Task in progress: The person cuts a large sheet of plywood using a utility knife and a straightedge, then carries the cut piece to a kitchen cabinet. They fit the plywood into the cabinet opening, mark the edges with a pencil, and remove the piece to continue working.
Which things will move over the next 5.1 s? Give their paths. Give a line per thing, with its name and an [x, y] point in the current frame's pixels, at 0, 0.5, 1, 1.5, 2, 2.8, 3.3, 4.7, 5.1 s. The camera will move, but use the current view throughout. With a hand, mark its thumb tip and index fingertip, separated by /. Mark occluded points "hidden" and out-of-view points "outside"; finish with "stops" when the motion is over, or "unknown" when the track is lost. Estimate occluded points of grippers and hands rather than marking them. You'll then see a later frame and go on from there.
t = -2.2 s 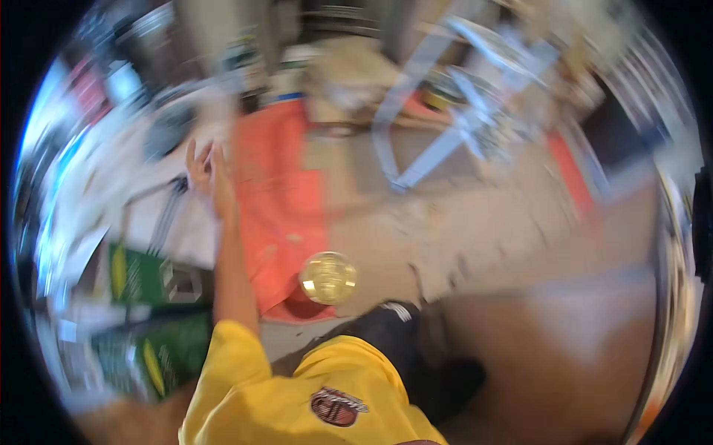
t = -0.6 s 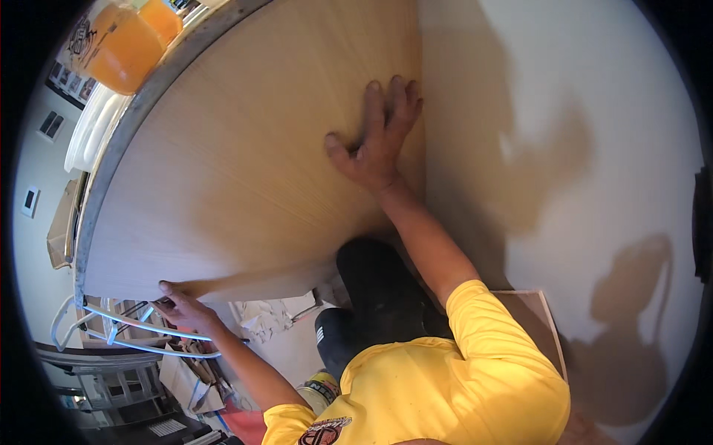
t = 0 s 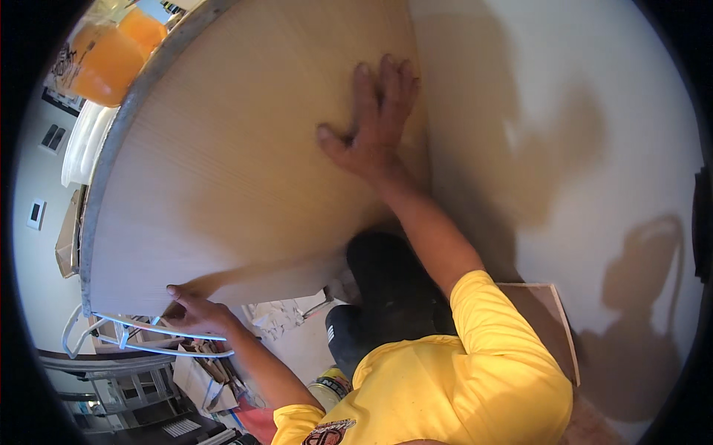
large thin plywood sheet: [267, 167] [258, 172] [287, 160] [263, 174] [223, 233] [224, 261] [230, 275] [251, 200] [285, 185]
left hand: [168, 288]/[171, 299] [160, 287]/[171, 296] [152, 288]/[152, 289] [169, 296]/[160, 299] [175, 277]/[160, 302] [200, 290]/[167, 301] outside [211, 242]/[165, 241] [208, 245]/[159, 246]
right hand: [320, 127]/[362, 68] [309, 99]/[341, 34] [361, 150]/[399, 112] [410, 191]/[419, 186] [295, 129]/[330, 63] [152, 204]/[121, 203] [143, 211]/[107, 202] [357, 96]/[397, 48] [412, 181]/[429, 166]

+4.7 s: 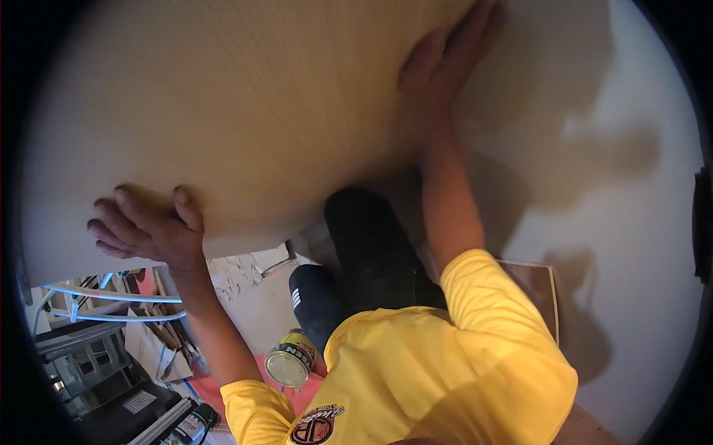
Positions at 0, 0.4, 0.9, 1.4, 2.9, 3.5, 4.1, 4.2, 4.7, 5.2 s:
large thin plywood sheet: [256, 122] [282, 118] [259, 116] [178, 155] [221, 156] [227, 125] [216, 136] stops
yellow pencil: hidden hidden hidden [138, 432] [125, 429] [80, 287] [118, 223] [137, 246] [92, 268] [256, 328]
left hand: [180, 185]/[117, 184] [176, 188]/[108, 192] [205, 173]/[149, 158] [126, 217]/[111, 177] [197, 172]/[151, 157] [198, 176]/[151, 163] [195, 178]/[146, 167] [195, 177]/[146, 168] [194, 179]/[146, 167] [190, 183]/[138, 178]
right hand: [421, 29]/[481, 2] [411, 139]/[426, 127] [402, 143]/[399, 134] [123, 311]/[93, 313] [192, 240]/[154, 191] [175, 52]/[154, 47] [167, 46]/[157, 38] [172, 45]/[162, 36] [148, 61]/[140, 50] [238, 84]/[246, 82]

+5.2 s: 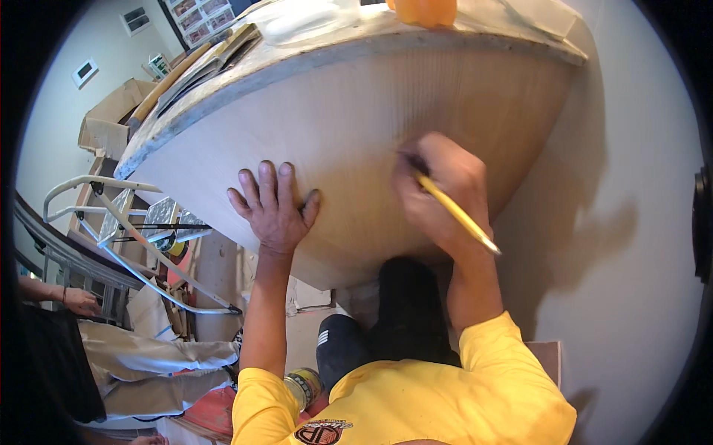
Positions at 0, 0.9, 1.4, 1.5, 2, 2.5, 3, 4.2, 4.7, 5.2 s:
large thin plywood sheet: [345, 167] [386, 164] [385, 161] [387, 160] [385, 159] [385, 157] [386, 159] [357, 180] [341, 200] [271, 310]
yellow pencil: [448, 205] [504, 238] [507, 232] [502, 244] [507, 232] [503, 237] [508, 234] [133, 364] hidden hidden
left hand: [313, 191]/[279, 164] [304, 183]/[261, 153] [304, 184]/[259, 154] [304, 184]/[260, 154] [301, 185]/[257, 154] [301, 184]/[259, 154] [303, 187]/[260, 156] [276, 195]/[210, 204] [225, 220]/[221, 209] [184, 355]/[184, 348]
right hand: [415, 141]/[419, 143] [501, 220]/[502, 212] [502, 212]/[500, 207] [497, 214]/[496, 209] [502, 212]/[502, 205] [496, 215]/[494, 208] [497, 215]/[498, 210] [159, 359]/[157, 352] [177, 315]/[162, 307] [280, 85]/[256, 56]

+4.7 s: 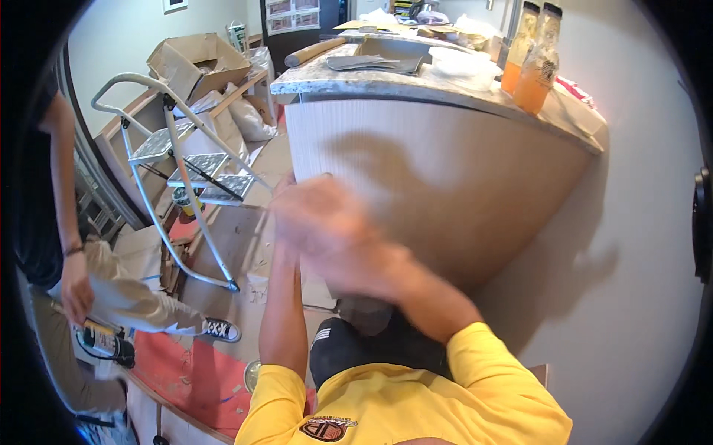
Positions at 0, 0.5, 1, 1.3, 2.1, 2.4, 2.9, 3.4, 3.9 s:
large thin plywood sheet: [429, 195] [351, 269] [262, 257] [199, 249] [112, 169] [129, 136] hidden hidden hidden
left hand: [327, 176]/[321, 168] [234, 281]/[229, 277] [68, 270]/[59, 266] [58, 280]/[53, 271] [62, 139]/[68, 127] unknown
right hand: [282, 224]/[280, 207] [437, 101]/[430, 75] [445, 96]/[443, 73] [472, 95]/[474, 79] [437, 113]/[433, 88] [285, 73]/[285, 60] [102, 78]/[108, 78] unknown

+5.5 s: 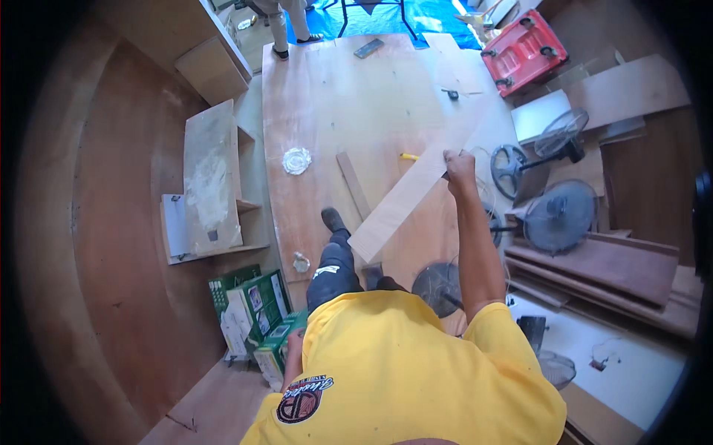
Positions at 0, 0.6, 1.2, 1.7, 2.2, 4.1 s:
large thin plywood sheet: [412, 189] [387, 35] [380, 69] [382, 90] [344, 95] [344, 95]
left hand: [307, 333]/[301, 329] [250, 231]/[246, 234] [360, 263]/[353, 270] [361, 221]/[351, 228] [366, 222]/[358, 227] [413, 278]/[409, 281]
right hand: [441, 147]/[439, 146] [426, 19]/[429, 20] [411, 102]/[412, 107] [405, 115]/[402, 117] [407, 148]/[411, 150] unknown

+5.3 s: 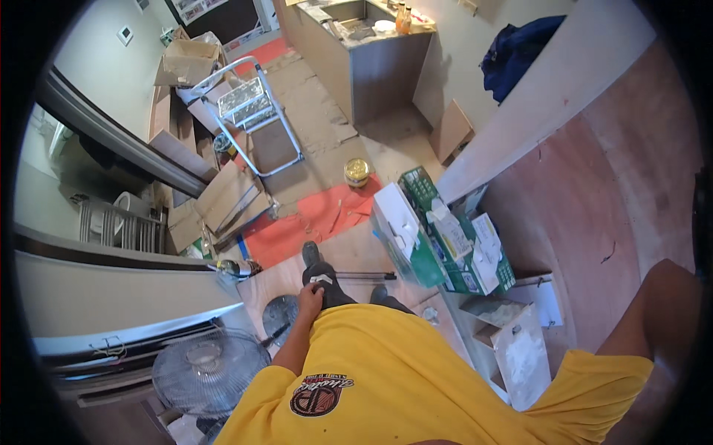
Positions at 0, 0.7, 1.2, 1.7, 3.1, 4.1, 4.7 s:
small square plywood sheet: hidden outside outside outside outside outside [328, 40]
left hand: [323, 289]/[320, 284] [270, 237]/[269, 233] [288, 207]/[291, 209] [280, 170]/[282, 175] [284, 12]/[290, 5] outside [297, 4]/[304, 7]
right hand: [634, 258]/[643, 222] outside [358, 114]/[363, 106] [340, 151]/[346, 151] [335, 22]/[338, 21] outside [354, 18]/[354, 21]

